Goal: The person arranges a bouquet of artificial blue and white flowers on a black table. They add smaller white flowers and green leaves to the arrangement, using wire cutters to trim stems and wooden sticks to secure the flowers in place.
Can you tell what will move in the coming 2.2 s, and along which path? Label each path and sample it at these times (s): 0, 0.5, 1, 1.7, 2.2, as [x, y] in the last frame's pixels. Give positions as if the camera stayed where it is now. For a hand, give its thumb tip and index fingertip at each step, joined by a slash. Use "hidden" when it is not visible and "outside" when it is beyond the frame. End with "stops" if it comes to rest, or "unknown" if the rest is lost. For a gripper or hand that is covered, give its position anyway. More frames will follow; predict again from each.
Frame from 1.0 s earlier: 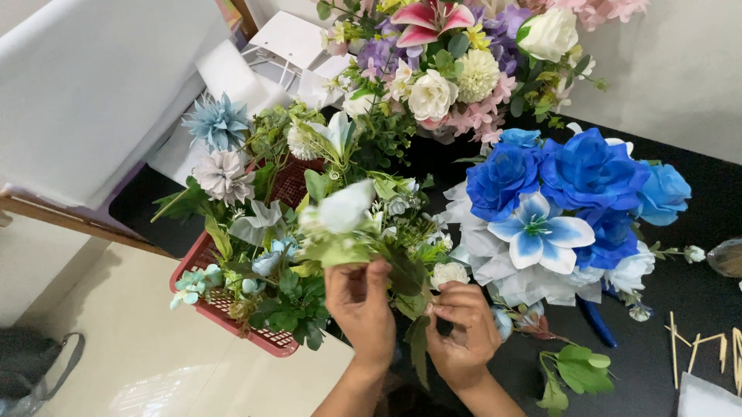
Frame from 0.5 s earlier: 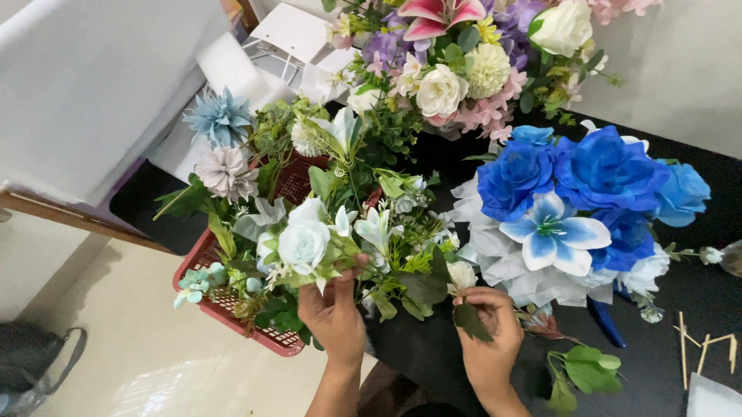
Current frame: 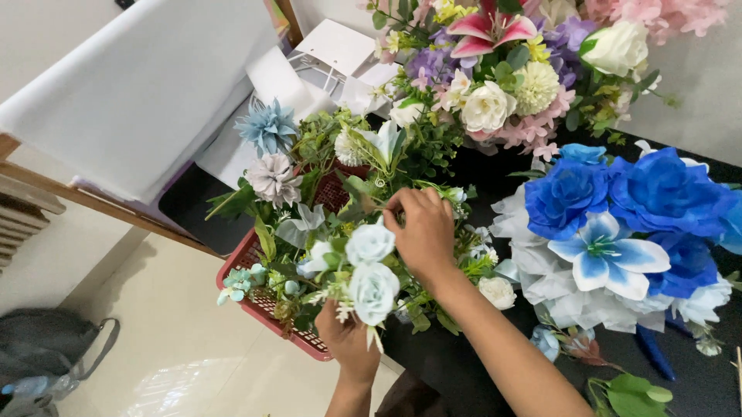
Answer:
pale blue rose sprig: [364, 273] [454, 288] [595, 369] [599, 349] [586, 328]
left hand: [368, 296]/[340, 278] [443, 290]/[437, 274] [572, 363]/[568, 351] [542, 320]/[579, 287] [563, 318]/[581, 285]
right hand: [385, 211]/[387, 212] [461, 295]/[460, 271] [584, 359]/[562, 327] [597, 314]/[608, 296] [591, 304]/[610, 289]

